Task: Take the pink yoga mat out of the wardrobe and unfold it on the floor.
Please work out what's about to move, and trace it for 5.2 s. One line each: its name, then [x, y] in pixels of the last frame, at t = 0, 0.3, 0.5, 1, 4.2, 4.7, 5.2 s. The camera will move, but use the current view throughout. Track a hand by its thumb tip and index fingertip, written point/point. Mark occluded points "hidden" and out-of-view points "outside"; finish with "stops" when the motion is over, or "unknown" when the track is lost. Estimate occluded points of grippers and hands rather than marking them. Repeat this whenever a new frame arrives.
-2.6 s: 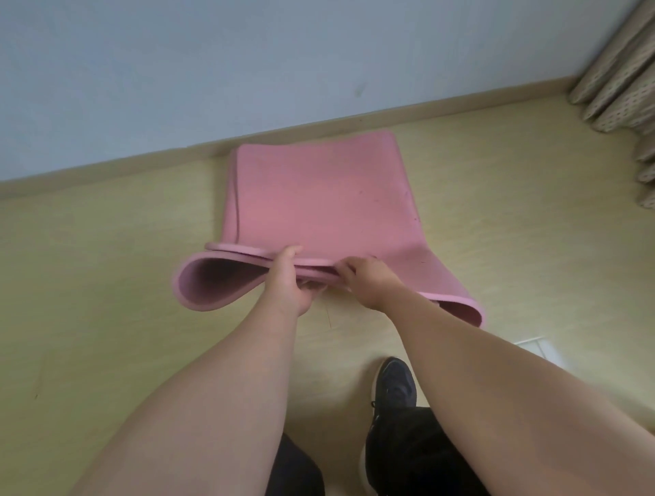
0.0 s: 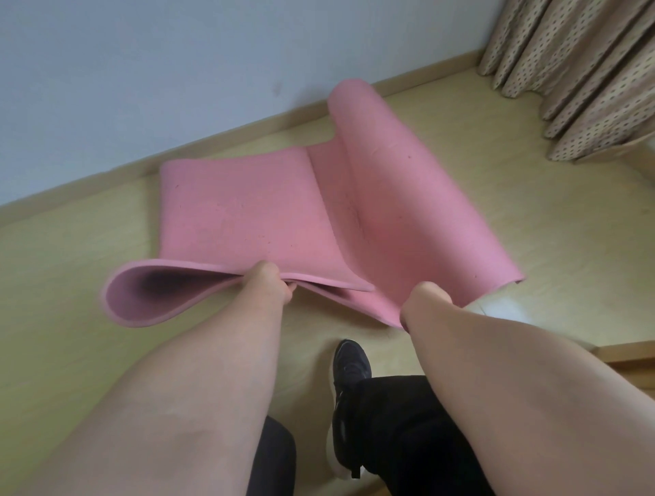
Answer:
pink yoga mat: hidden [334, 213] [331, 214] [324, 219] hidden [268, 238] [266, 228]

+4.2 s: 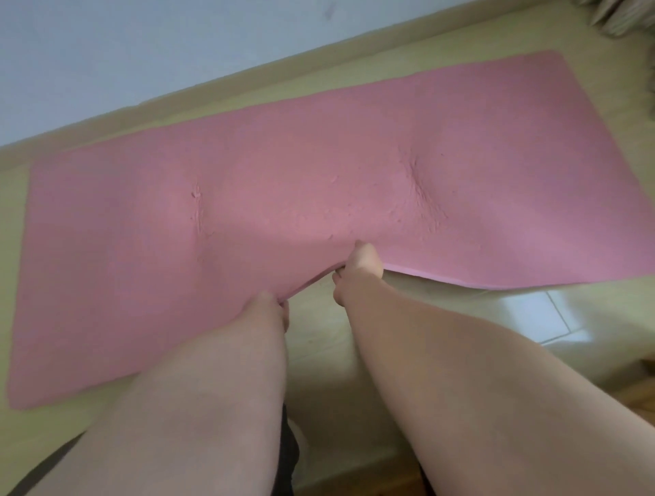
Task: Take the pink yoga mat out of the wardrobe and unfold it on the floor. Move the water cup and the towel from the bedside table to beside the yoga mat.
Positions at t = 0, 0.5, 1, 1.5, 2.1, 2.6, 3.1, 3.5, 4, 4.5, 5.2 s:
pink yoga mat: hidden [318, 190] [312, 179] [310, 196] [301, 190] [301, 190] [301, 190] [301, 190] [301, 190] hidden hidden

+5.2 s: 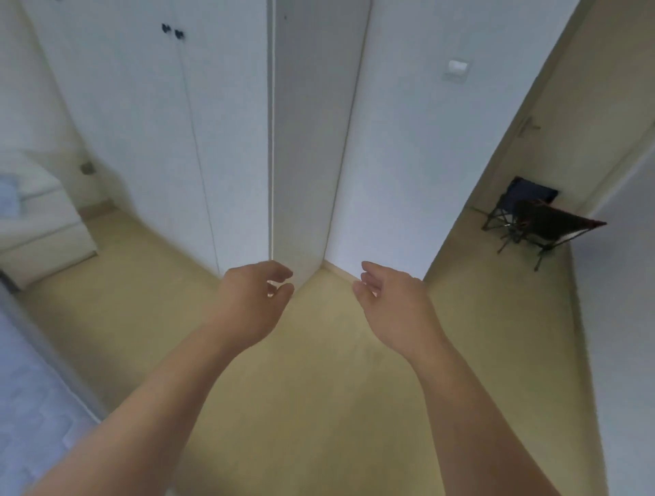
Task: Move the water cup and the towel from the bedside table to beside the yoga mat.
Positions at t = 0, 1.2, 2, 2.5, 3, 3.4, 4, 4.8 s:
blue striped towel: [8, 196] [8, 196] [8, 196] [8, 196] [8, 196] outside outside outside
left hand: [288, 281]/[293, 273] [42, 153]/[43, 151] outside outside outside outside outside outside
right hand: [358, 282]/[360, 270] [88, 147]/[87, 143] outside outside outside outside outside outside

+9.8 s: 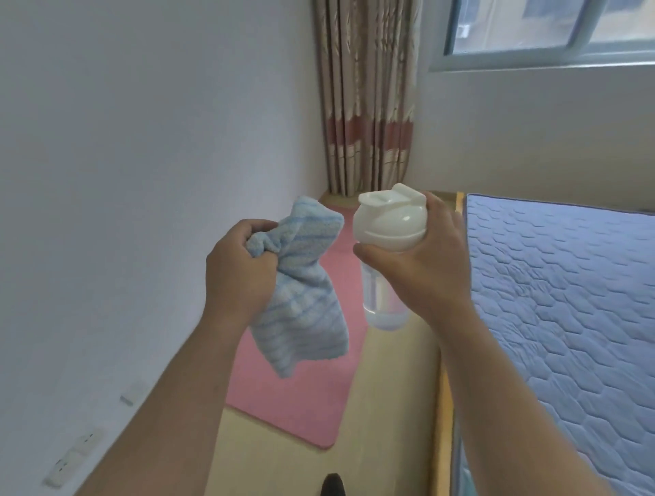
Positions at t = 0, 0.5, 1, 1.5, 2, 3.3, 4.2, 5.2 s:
blue striped towel: [300, 288] [364, 169] [397, 113] [401, 83] [409, 59] [380, 51] [380, 89] [371, 180]
clear water cup with white lid: [389, 256] [411, 152] [436, 91] [430, 63] [431, 45] [388, 41] [374, 69] [354, 169]
left hand: [265, 259]/[280, 232] [349, 150]/[358, 140] [386, 99]/[391, 94] [392, 73]/[397, 66] [400, 50]/[405, 44] [372, 43]/[372, 38] [371, 86]/[370, 83] [371, 182]/[370, 184]
right hand: [358, 249]/[409, 189] [395, 146]/[431, 117] [423, 88]/[448, 68] [421, 60]/[441, 45] [425, 41]/[438, 30] [385, 37]/[383, 30] [374, 68]/[368, 62] [355, 171]/[351, 166]

